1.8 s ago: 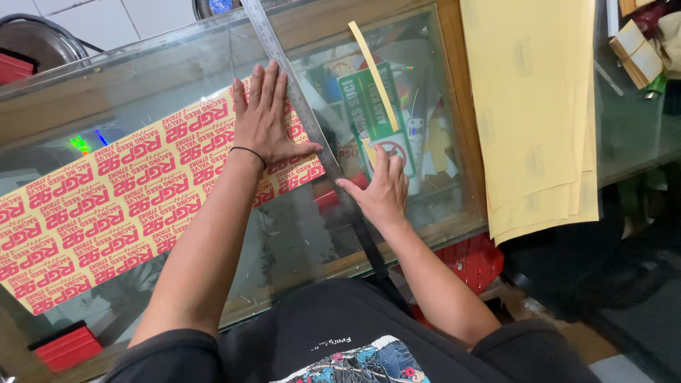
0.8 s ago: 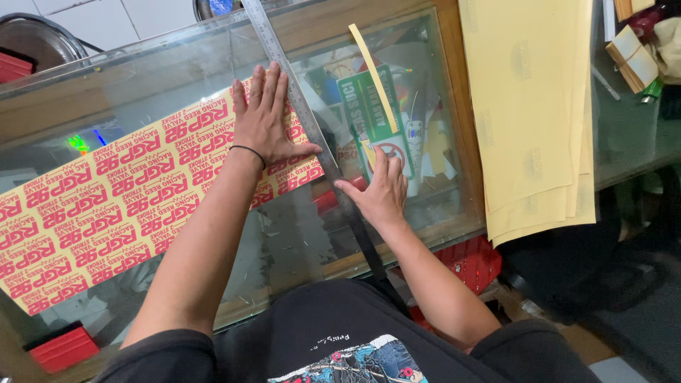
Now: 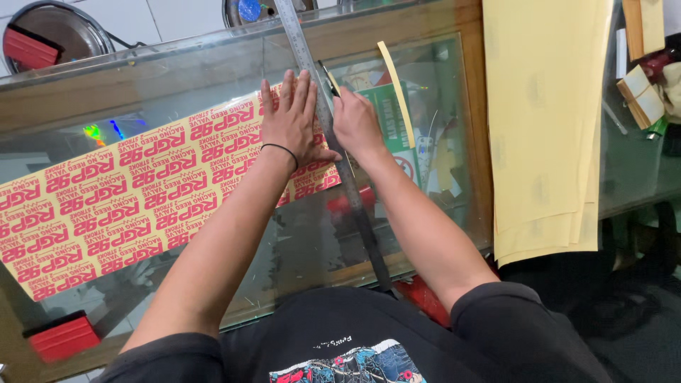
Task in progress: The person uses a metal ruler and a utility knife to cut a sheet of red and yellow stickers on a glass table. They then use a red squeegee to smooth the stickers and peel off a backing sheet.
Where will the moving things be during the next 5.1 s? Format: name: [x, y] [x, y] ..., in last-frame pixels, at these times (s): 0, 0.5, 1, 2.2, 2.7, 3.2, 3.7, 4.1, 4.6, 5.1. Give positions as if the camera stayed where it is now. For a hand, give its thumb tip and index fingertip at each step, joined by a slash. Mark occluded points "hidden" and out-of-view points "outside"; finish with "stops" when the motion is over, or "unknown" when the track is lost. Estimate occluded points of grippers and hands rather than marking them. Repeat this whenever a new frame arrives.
red and yellow sticker sheet: [162, 191] [162, 191] [162, 191] [161, 192] [155, 191] [153, 185] [173, 181] [188, 183] [194, 195] [197, 194]
long metal ruler: [333, 140] [333, 140] [333, 140] [331, 77] [349, 73] [287, 22] [205, 35] [159, 157] [189, 155] [150, 164]
yellow utility knife: [333, 85] [334, 105] [348, 144] [395, 167] [415, 157] [364, 104] [344, 116] [254, 146] [299, 117] [320, 150]
left hand: [340, 161]/[314, 82] [337, 147]/[317, 81] [344, 155]/[317, 79] [331, 172]/[302, 107] [376, 170]/[366, 130] [268, 175]/[218, 156] [213, 186]/[163, 180] [98, 199]/[39, 209] [84, 176]/[22, 185] [82, 183]/[20, 200]
right hand: [336, 96]/[339, 104] [336, 118]/[338, 105] [351, 161]/[354, 147] [386, 185]/[402, 181] [398, 170]/[410, 160] [349, 129]/[359, 116] [332, 132]/[341, 118] [261, 153]/[253, 139] [296, 121]/[292, 107] [320, 139]/[319, 128]

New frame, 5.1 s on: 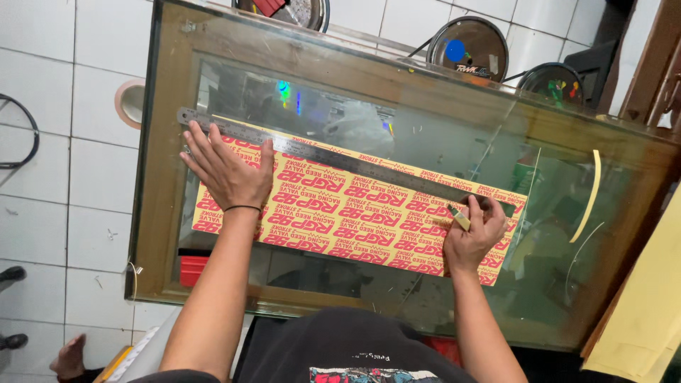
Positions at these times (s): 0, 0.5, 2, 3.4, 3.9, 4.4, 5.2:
long metal ruler: [346, 162] [351, 166] [341, 166] [355, 168] [355, 166] [351, 157] [345, 148]
yellow utility knife: [460, 217] [464, 223] [472, 225] [474, 226] [475, 226] [481, 220] [230, 104]
left hand: [272, 140]/[212, 124] [273, 138]/[205, 121] [275, 135]/[209, 121] [274, 136]/[205, 118] [276, 137]/[208, 118] [296, 143]/[210, 117] [261, 154]/[204, 116]
right hand: [467, 209]/[471, 200] [468, 210]/[477, 198] [484, 216]/[492, 196] [481, 216]/[488, 201] [483, 217]/[489, 200] [483, 216]/[491, 198] [246, 114]/[255, 115]

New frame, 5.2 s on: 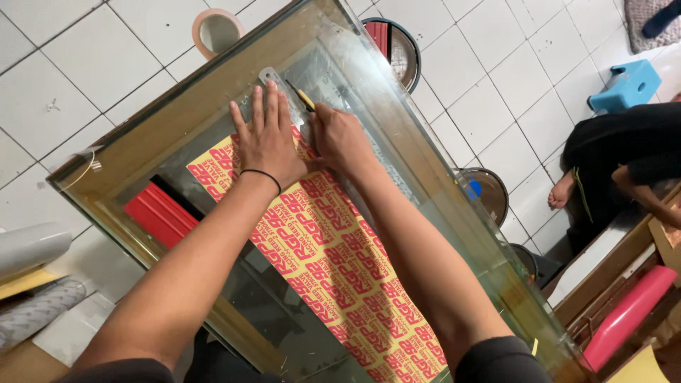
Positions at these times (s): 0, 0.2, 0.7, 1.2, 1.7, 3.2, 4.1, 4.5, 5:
red and yellow sticker sheet: [325, 261] [325, 261] [325, 261] [325, 261] [325, 261] [325, 261] [346, 269] [325, 254] [363, 284]
long metal ruler: [356, 202] [356, 202] [356, 202] [356, 202] [356, 202] [356, 202] [376, 226] [367, 213] [371, 234]
yellow utility knife: [305, 100] [304, 104] [345, 155] [367, 186] [367, 180] [363, 184] [416, 256] [392, 227] [396, 227]
left hand: [300, 156]/[281, 93] [295, 157]/[284, 93] [338, 158]/[281, 82] [362, 191]/[317, 144] [401, 240]/[355, 189] [403, 249]/[351, 187] [399, 247]/[351, 185] [379, 224]/[335, 161] [416, 281]/[380, 228]
right hand: [312, 118]/[316, 123] [312, 121]/[316, 125] [353, 169]/[359, 177] [376, 200]/[380, 205] [378, 189]/[384, 197] [372, 197]/[375, 200] [424, 272]/[426, 270] [400, 246]/[398, 240] [408, 241]/[405, 244]

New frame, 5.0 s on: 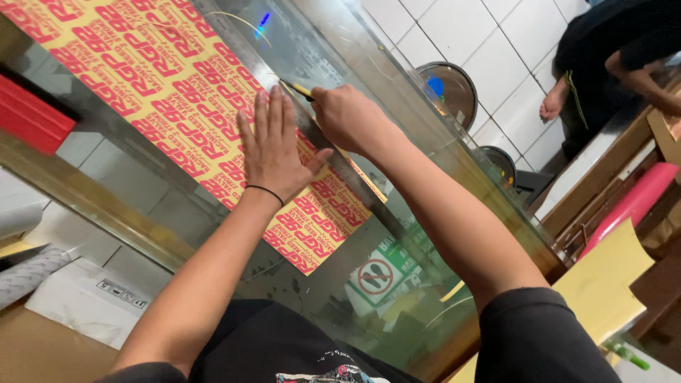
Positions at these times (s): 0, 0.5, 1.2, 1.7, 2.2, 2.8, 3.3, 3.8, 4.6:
long metal ruler: [298, 112] [298, 112] [298, 112] [298, 112] [298, 112] [298, 112] [298, 112] [326, 138] [325, 150]
yellow utility knife: [302, 90] [297, 89] [295, 88] [297, 91] [330, 130] [382, 191] [411, 218] [392, 204] [352, 167]
long thin yellow offcut strip: [356, 170] [356, 170] [356, 170] [356, 170] [356, 170] [356, 170] [356, 170] [274, 62] [335, 64]
left hand: [334, 153]/[289, 98] [345, 159]/[283, 95] [348, 161]/[282, 93] [348, 161]/[281, 92] [342, 158]/[282, 91] [345, 162]/[280, 91] [347, 161]/[279, 89] [292, 112]/[315, 80] outside
right hand: [318, 105]/[321, 114] [318, 104]/[321, 112] [316, 104]/[319, 113] [312, 107]/[319, 113] [339, 148]/[349, 151] [392, 209]/[395, 203] [419, 235]/[417, 218] [387, 223]/[395, 212] [344, 181]/[348, 174]

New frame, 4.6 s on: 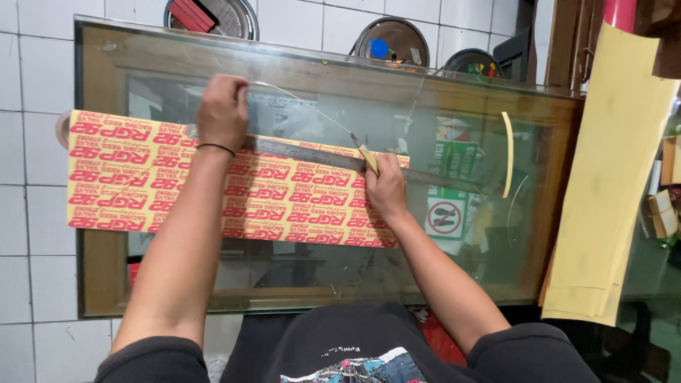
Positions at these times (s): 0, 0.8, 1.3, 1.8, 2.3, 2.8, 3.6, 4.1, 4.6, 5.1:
yellow utility knife: [368, 159] [324, 149] [344, 155] [263, 187] [120, 206] [125, 191] [63, 241] [71, 249] [77, 275] [126, 253]
long thin yellow offcut strip: [303, 101] [123, 196] [107, 198] [77, 171] [92, 226] [101, 216] hidden hidden hidden hidden
left hand: [243, 87]/[246, 86] [34, 215]/[16, 212] [54, 199]/[48, 190] [116, 205]/[91, 205] [84, 233]/[86, 224] [84, 225]/[90, 230] [5, 290]/[9, 265] [44, 318]/[10, 319] [84, 300]/[59, 281] [127, 274]/[123, 258]
right hand: [370, 172]/[369, 165] [313, 162]/[320, 152] [340, 170]/[342, 154] [258, 206]/[257, 196] [100, 239]/[105, 218] [114, 216]/[122, 207] [34, 276]/[47, 263] [61, 273]/[70, 269] [74, 299]/[87, 292] [127, 269]/[142, 264]

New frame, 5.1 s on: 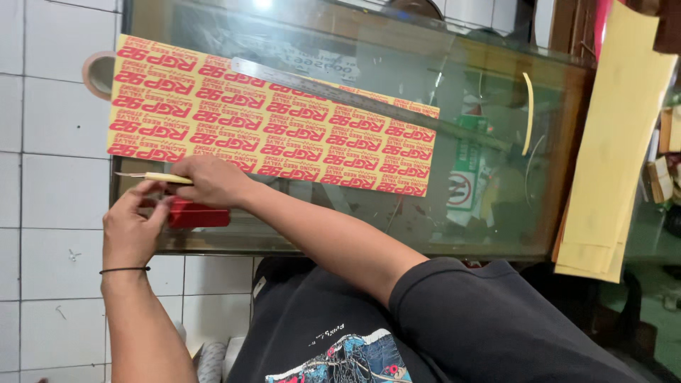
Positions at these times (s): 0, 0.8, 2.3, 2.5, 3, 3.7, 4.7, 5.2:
red and yellow sticker sheet: [271, 119] [271, 119] [271, 119] [271, 119] [275, 121] [287, 137] [294, 148] [294, 148]
long metal ruler: [372, 105] [371, 104] [409, 104] [417, 107] [413, 90] stops
yellow utility knife: [167, 178] [415, 109] [439, 119] [438, 125] [451, 128] stops
red squeegee with black edge: [199, 211] [199, 211] [183, 216] [223, 222] [339, 160] [474, 160] [299, 141] [130, 102]
left hand: [168, 200]/[164, 183] [58, 214]/[42, 232] [199, 235]/[166, 203] [224, 228]/[201, 220] [296, 176]/[287, 146] [305, 167]/[293, 138] [307, 123]/[293, 127] [124, 73]/[111, 89]
right hand: [171, 190]/[184, 189] [408, 122]/[411, 109] [429, 128]/[439, 122] [409, 131]/[424, 120] [330, 147]/[344, 147] [460, 165]/[467, 158] [336, 158]/[344, 139] [335, 162]/[343, 144]

